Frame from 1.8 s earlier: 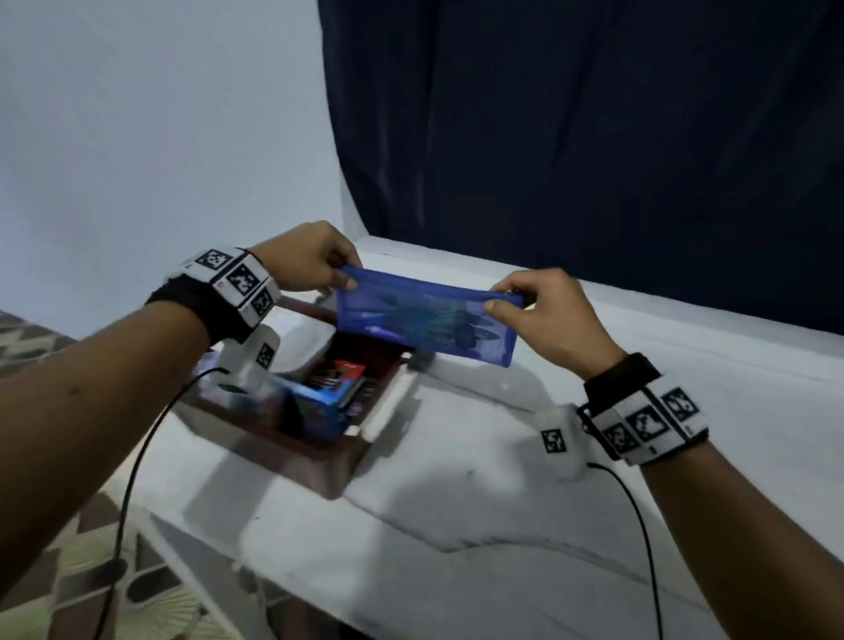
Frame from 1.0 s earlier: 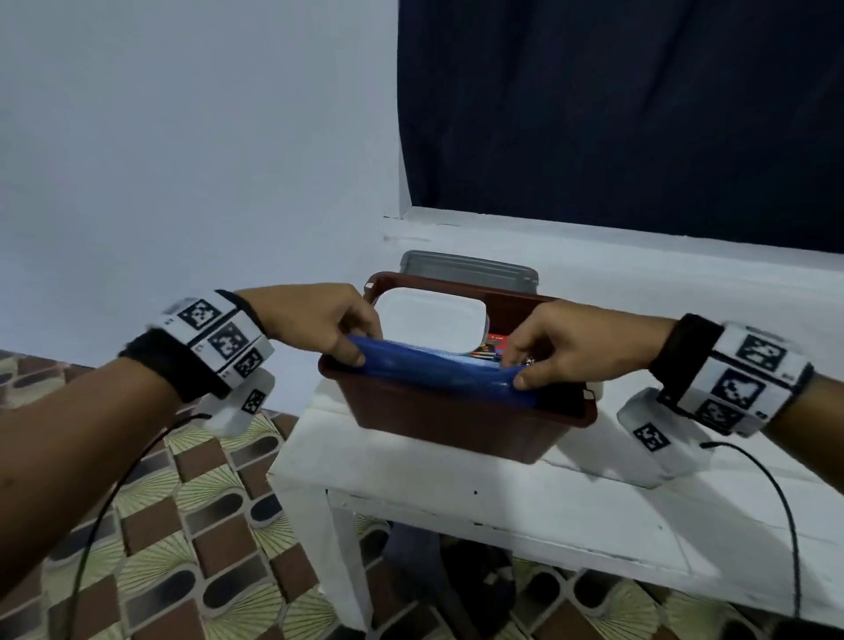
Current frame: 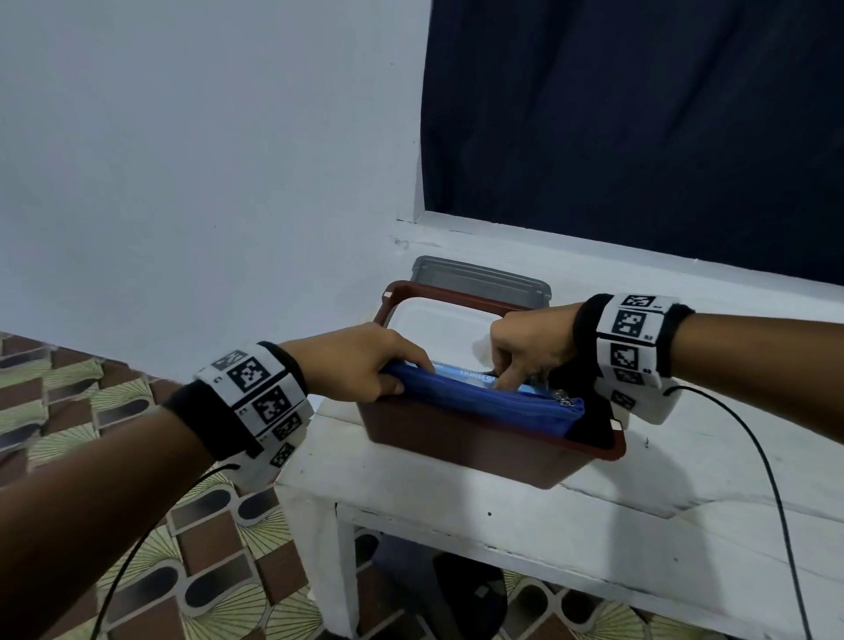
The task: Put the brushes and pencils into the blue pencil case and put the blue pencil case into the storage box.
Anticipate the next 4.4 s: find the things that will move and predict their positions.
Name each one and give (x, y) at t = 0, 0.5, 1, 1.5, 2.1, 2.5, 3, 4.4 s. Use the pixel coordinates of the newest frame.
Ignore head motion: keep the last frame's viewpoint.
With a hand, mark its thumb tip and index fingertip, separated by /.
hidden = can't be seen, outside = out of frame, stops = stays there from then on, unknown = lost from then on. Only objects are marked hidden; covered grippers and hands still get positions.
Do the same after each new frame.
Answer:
left hand: (402, 382)/(435, 373) (407, 381)/(420, 381) (408, 389)/(410, 397) (409, 393)/(419, 374) (402, 406)/(405, 362) (401, 408)/(394, 371) (400, 408)/(400, 369) (415, 353)/(429, 338)
right hand: (493, 394)/(518, 384) (519, 375)/(528, 371) (481, 387)/(496, 387) (491, 395)/(491, 384) (494, 391)/(486, 391) (496, 383)/(491, 382) (489, 397)/(494, 386) (492, 408)/(522, 377)

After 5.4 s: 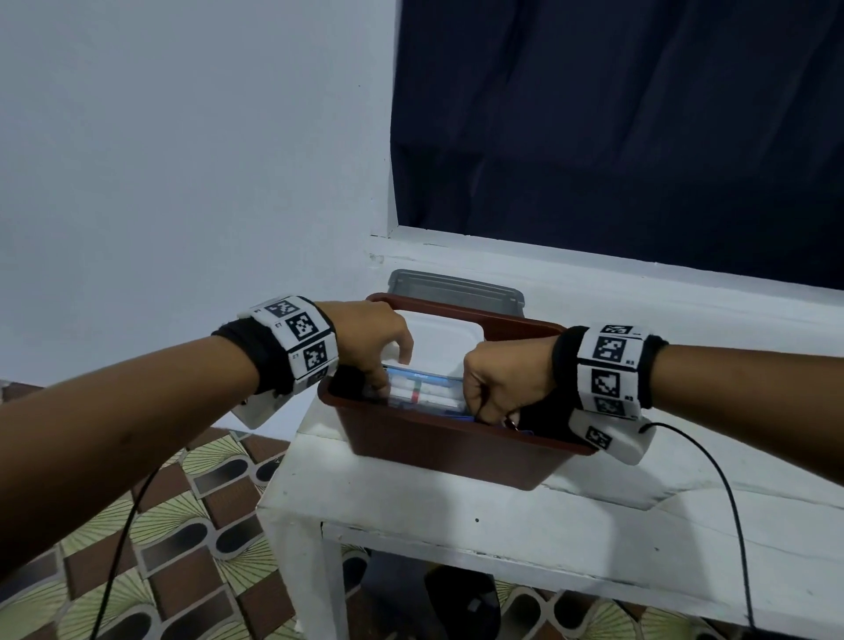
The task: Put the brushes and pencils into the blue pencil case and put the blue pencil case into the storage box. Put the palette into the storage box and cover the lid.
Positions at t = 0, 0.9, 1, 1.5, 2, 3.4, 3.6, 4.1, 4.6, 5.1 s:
blue pencil case: (446, 414) (464, 415) (464, 415) (464, 415) (464, 415) (464, 415) (464, 415) (464, 415) hidden hidden
white paint palette: hidden outside outside outside outside (531, 327) (474, 357) (437, 339) (431, 375) (420, 375)
left hand: (389, 392)/(406, 359) (642, 346)/(633, 341) (715, 357)/(700, 351) outside outside (420, 314)/(414, 309) (372, 345)/(364, 314) (353, 349)/(355, 338) stops
right hand: (488, 414)/(482, 421) (747, 394)/(745, 404) (801, 416)/(798, 426) outside outside (611, 304)/(591, 297) (550, 319)/(541, 325) (512, 373)/(492, 358) (457, 412)/(414, 372) (448, 414)/(403, 385)

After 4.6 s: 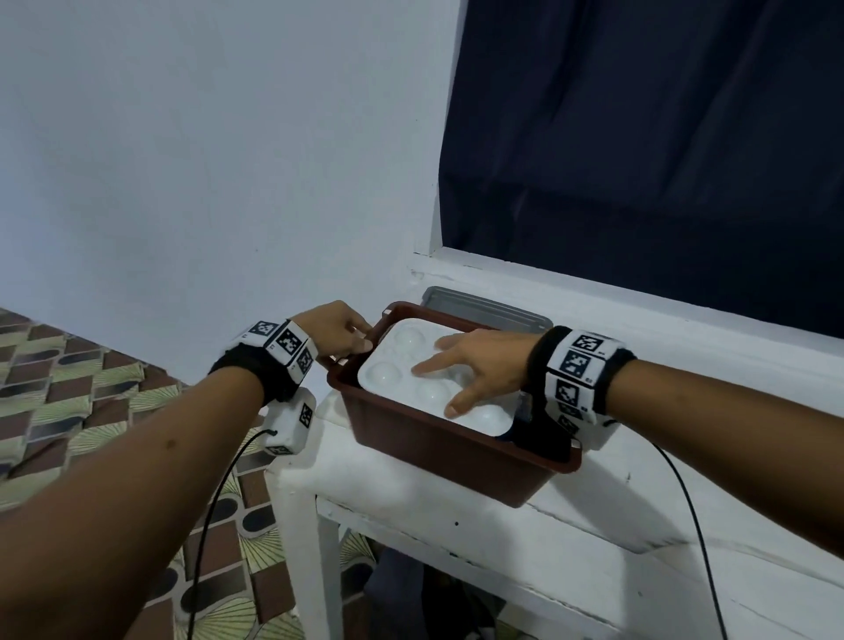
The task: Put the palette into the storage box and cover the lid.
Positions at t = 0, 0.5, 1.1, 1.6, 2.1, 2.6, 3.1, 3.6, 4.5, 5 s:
white paint palette: (433, 379) (426, 379) (470, 389) (475, 392) (475, 392) (475, 392) (475, 392) (475, 392) hidden hidden
gray box lid: (485, 311) (485, 311) (485, 311) (485, 311) (482, 322) (491, 301) (533, 234) (514, 316) (503, 382) (499, 382)
left hand: (368, 346)/(374, 342) (370, 346)/(372, 340) (413, 354)/(408, 344) (429, 298)/(427, 300) (420, 309)/(417, 302) (429, 288)/(425, 289) (458, 224)/(457, 221) (431, 292)/(418, 293) (417, 349)/(396, 339) (418, 347)/(395, 356)
right hand: (446, 413)/(415, 373) (437, 413)/(403, 382) (483, 414)/(456, 374) (549, 305)/(549, 303) (545, 332)/(562, 341) (556, 313)/(560, 315) (615, 257)/(619, 260) (623, 354)/(630, 366) (618, 418)/(613, 423) (585, 401)/(599, 402)

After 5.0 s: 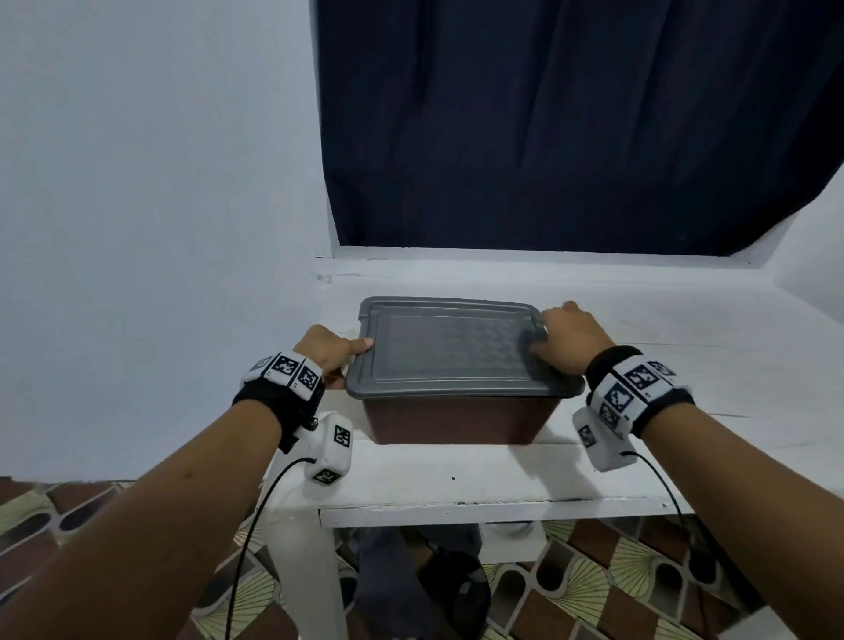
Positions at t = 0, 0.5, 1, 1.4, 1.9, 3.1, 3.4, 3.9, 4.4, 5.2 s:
gray box lid: (459, 347) (439, 344) (438, 346) (441, 347) (444, 343) (470, 353) (474, 352) (458, 347) (482, 348) (732, 345)
brown storage box: (460, 412) (460, 412) (460, 412) (460, 412) (460, 412) (460, 412) (460, 412) (433, 413) (466, 415) (679, 409)
left hand: (376, 340)/(355, 355) (379, 345)/(352, 354) (357, 341)/(355, 348) (376, 339)/(354, 354) (376, 322)/(358, 312) (559, 373)/(525, 342) (561, 370)/(523, 345) (368, 341)/(353, 340) (400, 348)/(379, 364) (666, 340)/(649, 326)
right hand: (526, 341)/(534, 339) (391, 368)/(388, 343) (394, 368)/(384, 339) (393, 371)/(384, 343) (428, 369)/(420, 353) (548, 349)/(560, 358) (544, 349)/(564, 358) (542, 349)/(563, 352) (571, 347)/(596, 358) (832, 351)/(818, 342)

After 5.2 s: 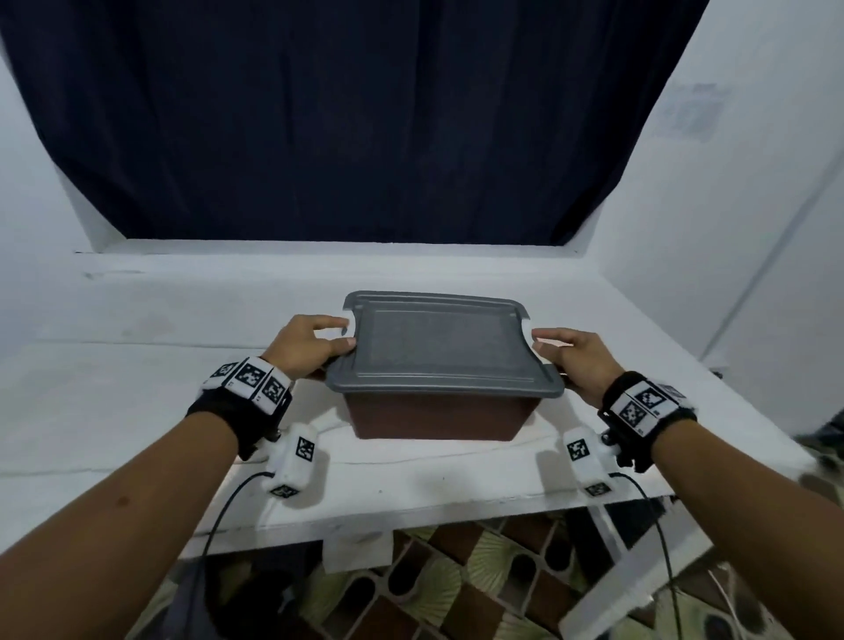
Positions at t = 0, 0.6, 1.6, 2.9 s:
gray box lid: (440, 342) (451, 342) (419, 257) (385, 240)
brown storage box: (442, 409) (442, 409) (419, 314) (384, 293)
left hand: (357, 340)/(353, 324) (364, 342)/(359, 349) (356, 258)/(354, 265) (319, 239)/(319, 251)
right hand: (535, 345)/(530, 335) (538, 345)/(540, 348) (481, 260)/(482, 263) (444, 242)/(447, 250)

